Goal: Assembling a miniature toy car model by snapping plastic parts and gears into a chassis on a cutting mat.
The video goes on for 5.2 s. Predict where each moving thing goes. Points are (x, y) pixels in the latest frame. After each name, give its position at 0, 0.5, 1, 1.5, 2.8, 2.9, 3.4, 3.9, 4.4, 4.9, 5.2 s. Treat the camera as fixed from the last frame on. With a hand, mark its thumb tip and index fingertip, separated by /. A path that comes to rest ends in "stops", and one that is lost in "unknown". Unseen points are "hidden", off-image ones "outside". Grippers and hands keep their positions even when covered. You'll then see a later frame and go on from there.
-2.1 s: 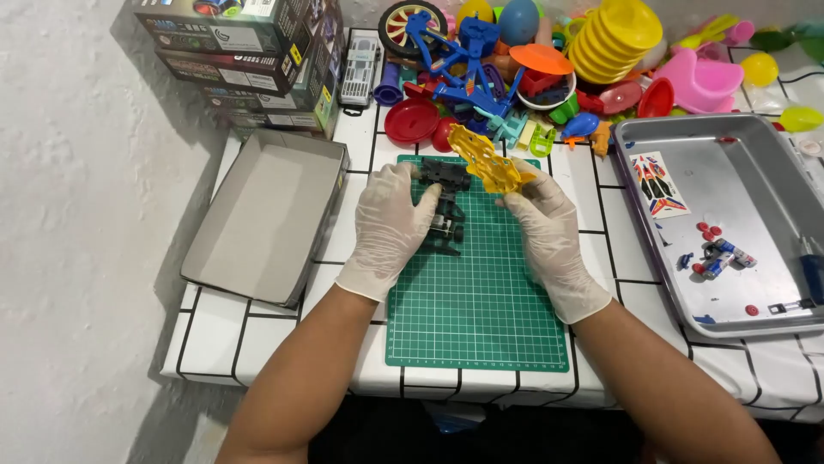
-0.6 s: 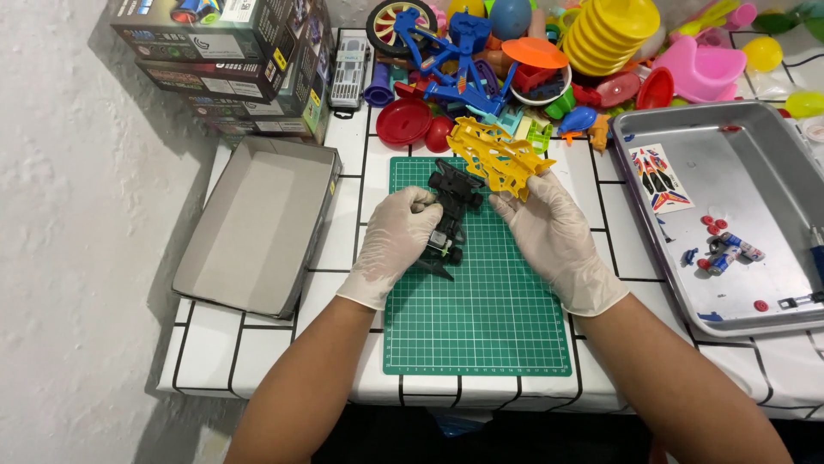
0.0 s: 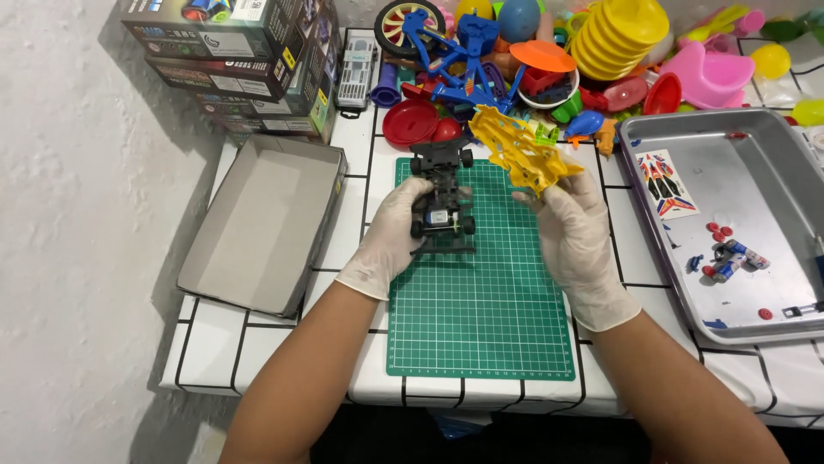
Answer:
black toy car chassis: (442, 200) (437, 191) (439, 199) (439, 199) (448, 203) (451, 202) (453, 208) (453, 207) (454, 211) (456, 221) (462, 230)
yellow toy car body shell: (521, 151) (473, 178) (456, 188) (459, 189) (461, 190) (460, 189) (456, 193) (455, 194) (455, 197) (455, 203) (459, 212)
left hand: (439, 180)/(443, 177) (443, 174)/(448, 172) (431, 177)/(444, 162) (437, 177)/(451, 157) (437, 175)/(463, 167) (437, 179)/(462, 173) (433, 181)/(455, 176) (445, 181)/(460, 175) (470, 192)/(468, 182) (458, 192)/(461, 191) (460, 198)/(466, 200)
right hand: (548, 188)/(556, 148) (489, 224)/(493, 191) (482, 234)/(471, 211) (479, 235)/(467, 214) (470, 237)/(475, 205) (468, 237)/(476, 202) (479, 228)/(478, 204) (474, 228)/(471, 206) (474, 230)/(470, 204) (460, 246)/(479, 180) (455, 245)/(464, 199)

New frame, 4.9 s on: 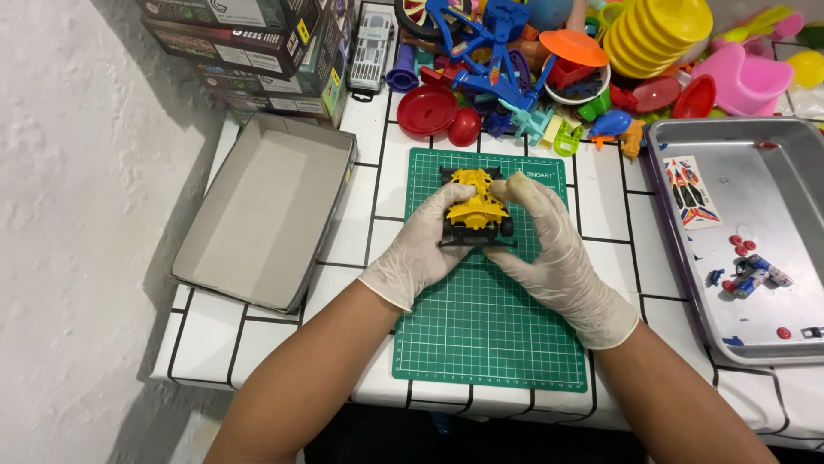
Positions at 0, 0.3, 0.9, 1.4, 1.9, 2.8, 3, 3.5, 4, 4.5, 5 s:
black toy car chassis: (475, 219) (480, 228) (530, 218) (538, 243) (513, 258) (527, 270) (526, 271) (527, 267) (525, 264) stops
yellow toy car body shell: (475, 200) (479, 209) (534, 201) (543, 222) (518, 234) (535, 247) (535, 247) (534, 245) (532, 244) (536, 244) (529, 236)
left hand: (479, 188)/(480, 187) (480, 195)/(484, 196) (474, 195)/(474, 157) (537, 253)/(534, 185) (535, 237)/(515, 209) (542, 240)/(521, 224) (543, 238)/(521, 224) (544, 242)/(523, 223) (543, 255)/(526, 225) (513, 238)/(519, 227) (529, 222)/(529, 222)
right hand: (478, 246)/(506, 178) (473, 245)/(488, 197) (516, 217)/(555, 187) (506, 233)/(552, 199) (597, 296)/(536, 222) (557, 280)/(550, 229) (558, 278)/(549, 230) (555, 270)/(542, 227) (552, 264)/(541, 230) (597, 296)/(541, 230) (507, 272)/(536, 242)

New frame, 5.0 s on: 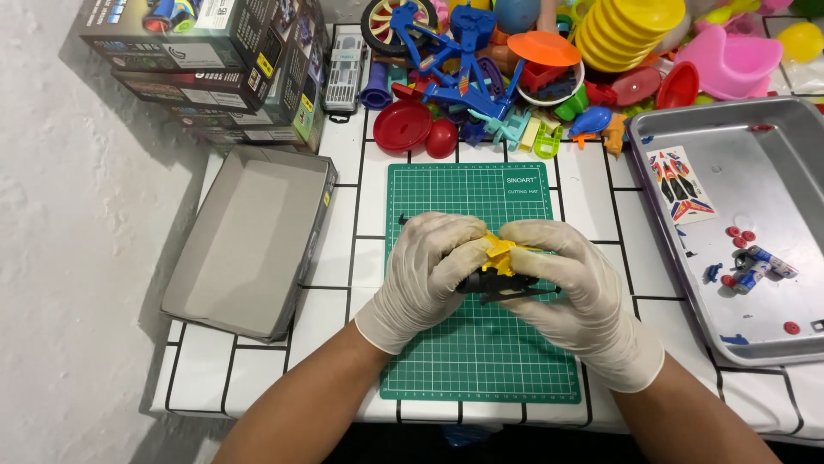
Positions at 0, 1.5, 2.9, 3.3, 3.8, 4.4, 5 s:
black toy car chassis: (493, 277) (478, 279) (469, 275) (477, 282) (479, 295) (468, 249) (477, 260)
yellow toy car body shell: (497, 254) (479, 257) (471, 255) (479, 264) (482, 275) (468, 223) (475, 240)
left hand: (496, 240)/(490, 242) (503, 280)/(499, 227) (491, 272)/(489, 219) (497, 278)/(498, 239) (502, 291)/(502, 254) (496, 270)/(479, 210) (505, 270)/(487, 223)
right hand: (482, 290)/(506, 259) (486, 289)/(499, 260) (480, 282)/(485, 258) (485, 293)/(511, 255) (538, 333)/(540, 253) (578, 249)/(549, 189) (545, 273)/(534, 211)

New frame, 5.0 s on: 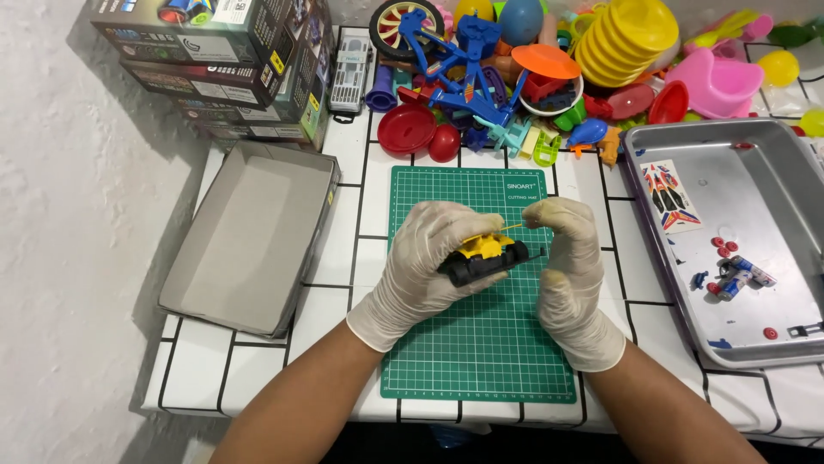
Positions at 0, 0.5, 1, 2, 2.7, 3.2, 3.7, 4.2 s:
black toy car chassis: (487, 262) (495, 267) (489, 221) (461, 228) stops
yellow toy car body shell: (485, 242) (493, 241) (492, 208) (464, 216) stops
left hand: (513, 273)/(498, 226) (516, 257)/(534, 249) (451, 195)/(439, 161) (453, 190)/(468, 195) (470, 201)/(468, 197) (479, 212)/(469, 201) stops
right hand: (552, 276)/(540, 216) (519, 232)/(485, 212) (507, 215)/(496, 183) (478, 247)/(481, 226) (478, 241)/(477, 227) (475, 243)/(475, 227) (474, 241)/(473, 228) (474, 243)/(470, 219)

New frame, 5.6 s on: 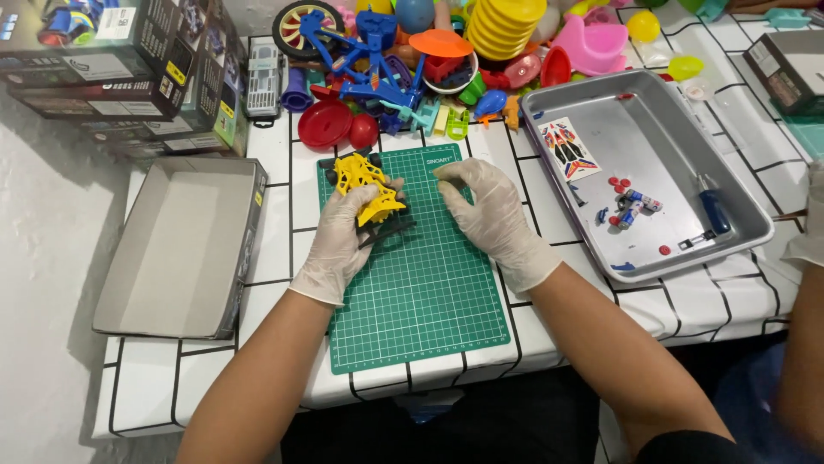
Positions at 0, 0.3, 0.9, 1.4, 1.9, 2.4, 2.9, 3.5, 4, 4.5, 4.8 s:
black toy car chassis: (369, 206) (374, 203) (373, 202) (372, 202) (367, 197) (345, 190) (355, 194) (364, 197) stops
yellow toy car body shell: (367, 189) (372, 188) (371, 187) (369, 187) (361, 184) (341, 178) (353, 182) (362, 186) stops
small black plastic clip: hidden hidden hidden hidden (484, 208) (380, 199) (389, 215) stops
left hand: (383, 186)/(375, 171) (385, 189)/(381, 174) (379, 188)/(378, 169) (377, 187)/(376, 168) (370, 180)/(374, 169) (350, 167)/(348, 159) (362, 175)/(355, 165) (369, 176)/(363, 170) stops
right hand: (438, 181)/(434, 176) (567, 186)/(564, 173) (640, 210)/(621, 221) (626, 202)/(622, 211) (494, 213)/(490, 207) (382, 224)/(380, 221) (388, 229)/(390, 227) (391, 233)/(391, 230) (393, 233)/(394, 230) (394, 215)/(388, 200) (399, 217)/(389, 199)

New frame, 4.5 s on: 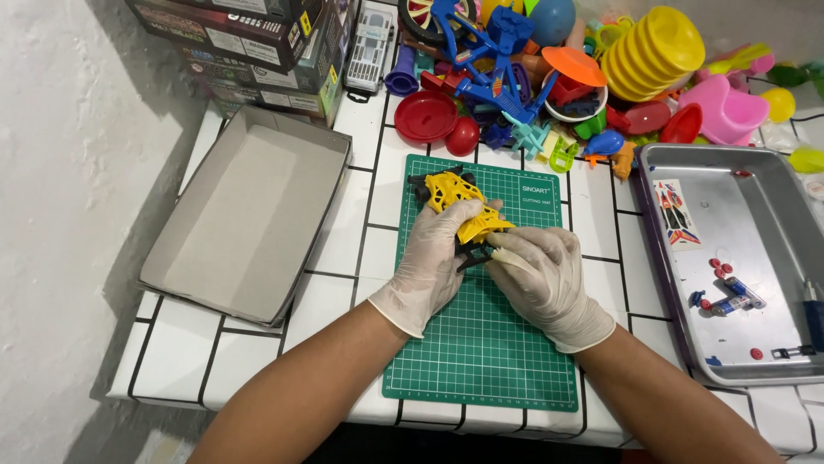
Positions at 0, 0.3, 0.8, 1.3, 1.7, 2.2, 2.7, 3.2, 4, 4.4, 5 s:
black toy car chassis: (460, 219) (461, 218) (458, 214) (458, 214) (459, 213) (462, 213) (461, 206) (472, 219) (473, 222) stops
yellow toy car body shell: (462, 206) (464, 205) (460, 201) (461, 200) (462, 201) (465, 200) (460, 193) (473, 206) stops
right hand: (491, 247)/(497, 232) (493, 249)/(497, 232) (480, 261)/(482, 245) (477, 259)/(483, 242) (476, 247)/(482, 237) (476, 248)/(490, 233) (511, 271)/(526, 240) (494, 263)/(494, 241) (488, 270)/(482, 248) (488, 274)/(480, 249) (512, 261)/(507, 222)

